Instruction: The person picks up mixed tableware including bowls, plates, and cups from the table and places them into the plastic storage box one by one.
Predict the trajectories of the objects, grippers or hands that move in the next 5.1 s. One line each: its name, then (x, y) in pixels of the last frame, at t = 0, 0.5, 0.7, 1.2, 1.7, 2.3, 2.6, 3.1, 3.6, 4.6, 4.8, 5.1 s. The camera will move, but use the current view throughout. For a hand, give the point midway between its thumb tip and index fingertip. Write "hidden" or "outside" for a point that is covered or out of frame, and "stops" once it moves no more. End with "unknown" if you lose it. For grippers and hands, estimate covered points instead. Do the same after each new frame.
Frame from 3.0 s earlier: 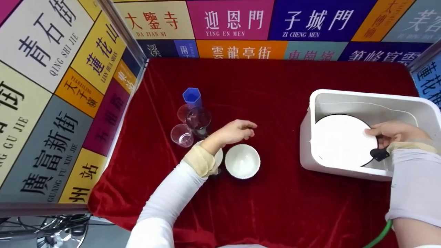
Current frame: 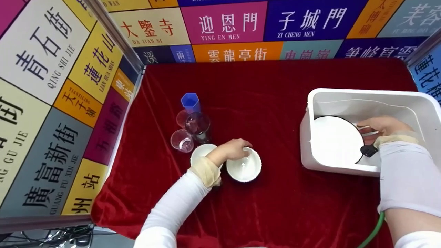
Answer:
white bowl with dark scalloped rim: (244, 165) (244, 165) (244, 165) (243, 165) (244, 164) (251, 162) (256, 163) (261, 160) (266, 156) (278, 143) (281, 142) (283, 144)
left hand: (254, 148) (254, 148) (252, 148) (246, 149) (246, 149) (250, 148) (254, 149) (258, 148) (262, 143) (269, 133) (271, 132) (272, 133)
right hand: (357, 123) (359, 122) (359, 121) (359, 115) (362, 111) (365, 104) (363, 107) (358, 115) (349, 120) (320, 133) (315, 135) (307, 139)

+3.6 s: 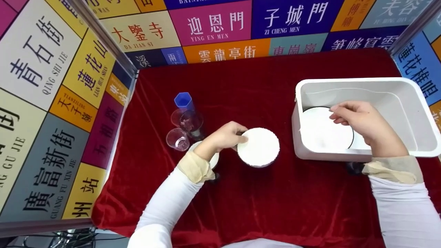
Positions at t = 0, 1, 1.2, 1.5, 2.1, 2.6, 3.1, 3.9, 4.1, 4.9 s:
white bowl with dark scalloped rim: (258, 147) (269, 134) (272, 133) (273, 134) (276, 136) (278, 136) (282, 132) (302, 122) (308, 121) (325, 115)
left hand: (254, 136) (259, 125) (261, 124) (263, 125) (265, 125) (267, 125) (265, 116) (246, 116) (245, 117) (239, 118)
right hand: (334, 107) (306, 121) (302, 122) (295, 128) (291, 132) (293, 132) (297, 128) (316, 120) (322, 118) (340, 113)

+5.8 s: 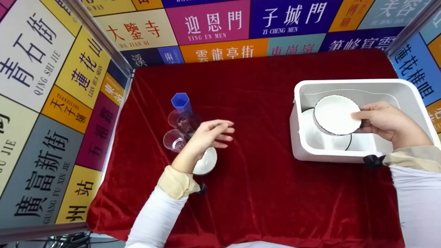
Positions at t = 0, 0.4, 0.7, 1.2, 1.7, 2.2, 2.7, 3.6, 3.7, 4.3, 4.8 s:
white bowl with dark scalloped rim: (337, 115) (341, 112) (342, 111) (334, 111) (327, 115) (326, 119) (322, 120) stops
left hand: (235, 122) (233, 121) (233, 122) (231, 123) (230, 123) (230, 125) (228, 125) (228, 126) (229, 126) (226, 129) (223, 137)
right hand: (350, 112) (353, 110) (354, 107) (347, 107) (339, 111) (338, 114) (335, 115) (334, 117) (333, 117) (334, 113) (338, 104)

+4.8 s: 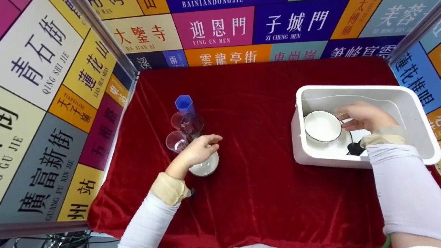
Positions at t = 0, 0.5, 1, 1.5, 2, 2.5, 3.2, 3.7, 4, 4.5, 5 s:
white bowl with dark scalloped rim: (203, 162) (203, 162) (203, 162) (203, 162) (203, 162) (204, 163) (206, 166) (209, 168) (214, 168) (224, 165) (232, 159)
left hand: (225, 139) (218, 142) (218, 143) (218, 147) (217, 146) (213, 146) (214, 147) (212, 150) (212, 153) (215, 154) (224, 152)

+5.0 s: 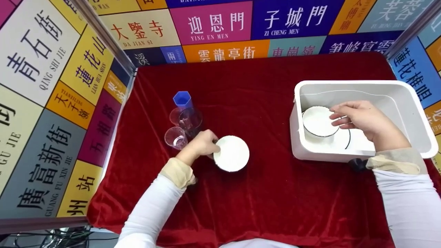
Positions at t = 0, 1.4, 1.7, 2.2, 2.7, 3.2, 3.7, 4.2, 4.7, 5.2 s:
white bowl with dark scalloped rim: (231, 154) (258, 139) (261, 140) (266, 141) (270, 142) (270, 143) (271, 141) (273, 140) (277, 136) (283, 134)
left hand: (223, 147) (249, 137) (251, 138) (255, 139) (258, 139) (258, 138) (260, 136) (262, 133) (261, 126) (254, 125)
right hand: (333, 107) (304, 113) (295, 118) (286, 127) (283, 133) (284, 134) (286, 133) (287, 131) (291, 128) (298, 127)

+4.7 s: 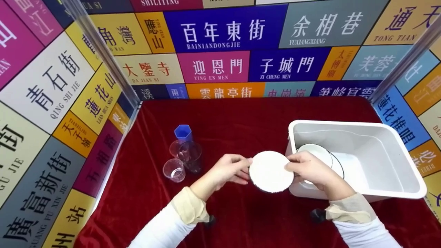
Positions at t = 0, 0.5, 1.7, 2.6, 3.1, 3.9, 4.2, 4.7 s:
white bowl with dark scalloped rim: (271, 172) (278, 169) (304, 164) (323, 156) (327, 150) (327, 149) stops
left hand: (257, 161) (250, 160) (230, 164) (226, 165) (223, 165) (219, 167) stops
right hand: (285, 165) (292, 163) (316, 159) (333, 151) (338, 145) stops

